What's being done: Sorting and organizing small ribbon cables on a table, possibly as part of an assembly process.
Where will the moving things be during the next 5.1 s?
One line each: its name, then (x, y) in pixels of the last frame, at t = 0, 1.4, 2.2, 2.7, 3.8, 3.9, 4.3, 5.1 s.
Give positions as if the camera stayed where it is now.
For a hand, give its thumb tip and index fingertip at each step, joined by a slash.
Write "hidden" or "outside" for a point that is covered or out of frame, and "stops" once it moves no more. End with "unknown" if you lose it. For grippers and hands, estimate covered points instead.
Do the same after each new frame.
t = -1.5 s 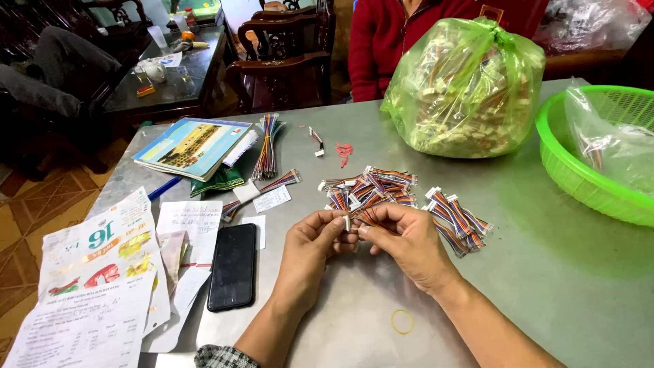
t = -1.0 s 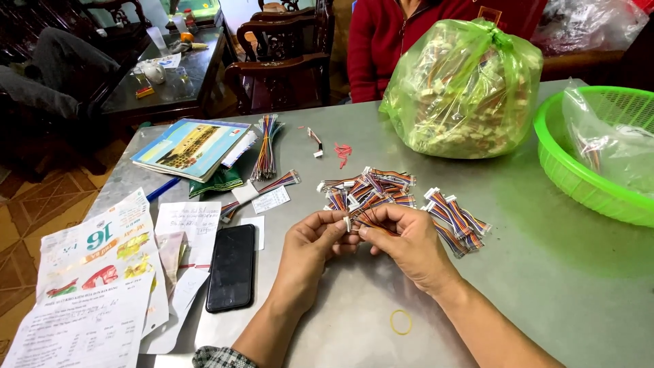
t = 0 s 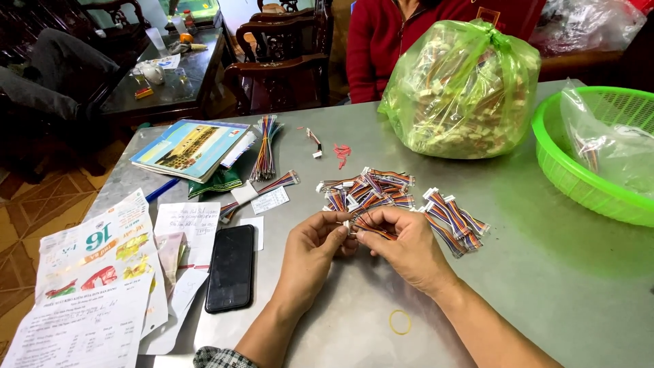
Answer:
left hand: (346, 226)/(351, 218) (347, 228)/(354, 220) (354, 231)/(358, 222) (356, 235)/(359, 217) (354, 228)/(356, 228) (355, 233)/(356, 219) (354, 235)/(357, 218) (353, 226)/(356, 230)
right hand: (360, 234)/(357, 231) (356, 240)/(359, 240) (364, 229)/(368, 228) stops

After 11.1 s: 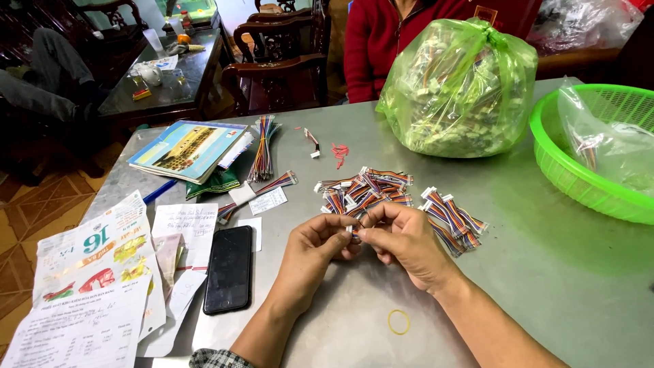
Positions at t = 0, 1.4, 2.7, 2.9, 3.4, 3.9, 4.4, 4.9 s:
multicolored ribbon cable with white connectors: (361, 222) (357, 225) (357, 229) (357, 230) (358, 234) (357, 235) (440, 204) hidden
left hand: (350, 232)/(358, 227) (351, 227)/(352, 231) (349, 233)/(357, 224) (349, 233)/(356, 224) (351, 234)/(360, 226) (352, 234)/(360, 225) (313, 236)/(330, 215) (333, 246)/(342, 245)
right hand: (361, 232)/(364, 228) (356, 236)/(362, 234) (359, 232)/(366, 232) (358, 233)/(364, 231) (365, 233)/(370, 238) (362, 230)/(368, 235) (434, 202)/(440, 204) (371, 229)/(368, 225)

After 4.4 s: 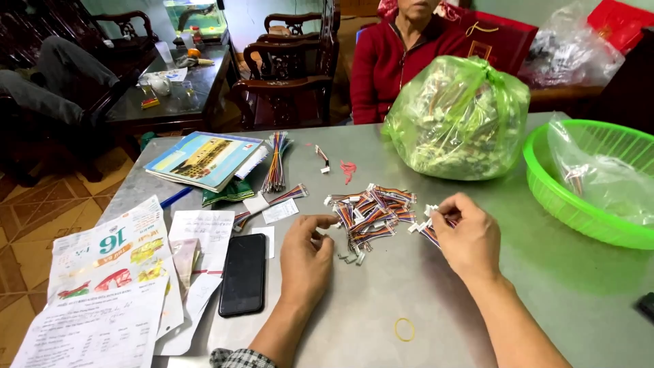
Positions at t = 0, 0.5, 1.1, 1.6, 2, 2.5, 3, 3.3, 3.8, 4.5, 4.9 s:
multicolored ribbon cable with white connectors: hidden (363, 236) (376, 227) (382, 227) (371, 230) (380, 228) (386, 205) (388, 223) (383, 206) (373, 229) (381, 224)
left hand: (323, 243)/(339, 224) (342, 253)/(350, 252) (358, 258)/(352, 253) (383, 261)/(365, 250) (362, 244)/(362, 252) (372, 251)/(367, 262) (360, 240)/(361, 250) (369, 263)/(366, 253) (372, 267)/(371, 262) (355, 240)/(353, 230) (350, 234)/(356, 225)
right hand: (435, 215)/(441, 216) (376, 239)/(373, 235) (379, 231)/(387, 239) (374, 234)/(378, 231) (366, 233)/(375, 233) (369, 234)/(377, 240) (389, 211)/(384, 227) (378, 220)/(377, 227) (380, 227)/(390, 231) (375, 236)/(376, 231) (369, 236)/(374, 236)

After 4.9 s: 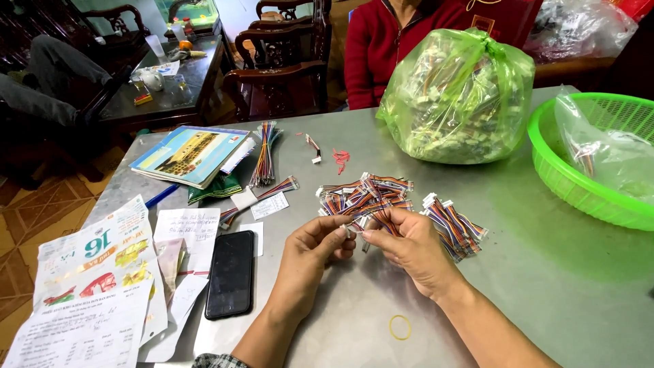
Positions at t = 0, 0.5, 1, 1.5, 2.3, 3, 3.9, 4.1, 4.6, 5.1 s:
multicolored ribbon cable with white connectors: (376, 220) (370, 223) (364, 232) (363, 227) (372, 223) stops
left hand: (343, 231)/(350, 221) (345, 231)/(351, 221) (345, 231)/(348, 231) (351, 231)/(354, 236) (353, 239)/(356, 222) (349, 241)/(356, 226) (355, 243)/(358, 226) (355, 243)/(360, 226) (356, 236)/(358, 234) (357, 240)/(360, 233)
right hand: (363, 233)/(369, 232) (361, 234)/(360, 233) (357, 246)/(362, 244) (359, 238)/(365, 242) (366, 239)/(370, 236) (361, 242)/(367, 244) (367, 239)/(369, 237) (364, 238)/(370, 238) (362, 243)/(367, 242) (364, 238)/(372, 236)

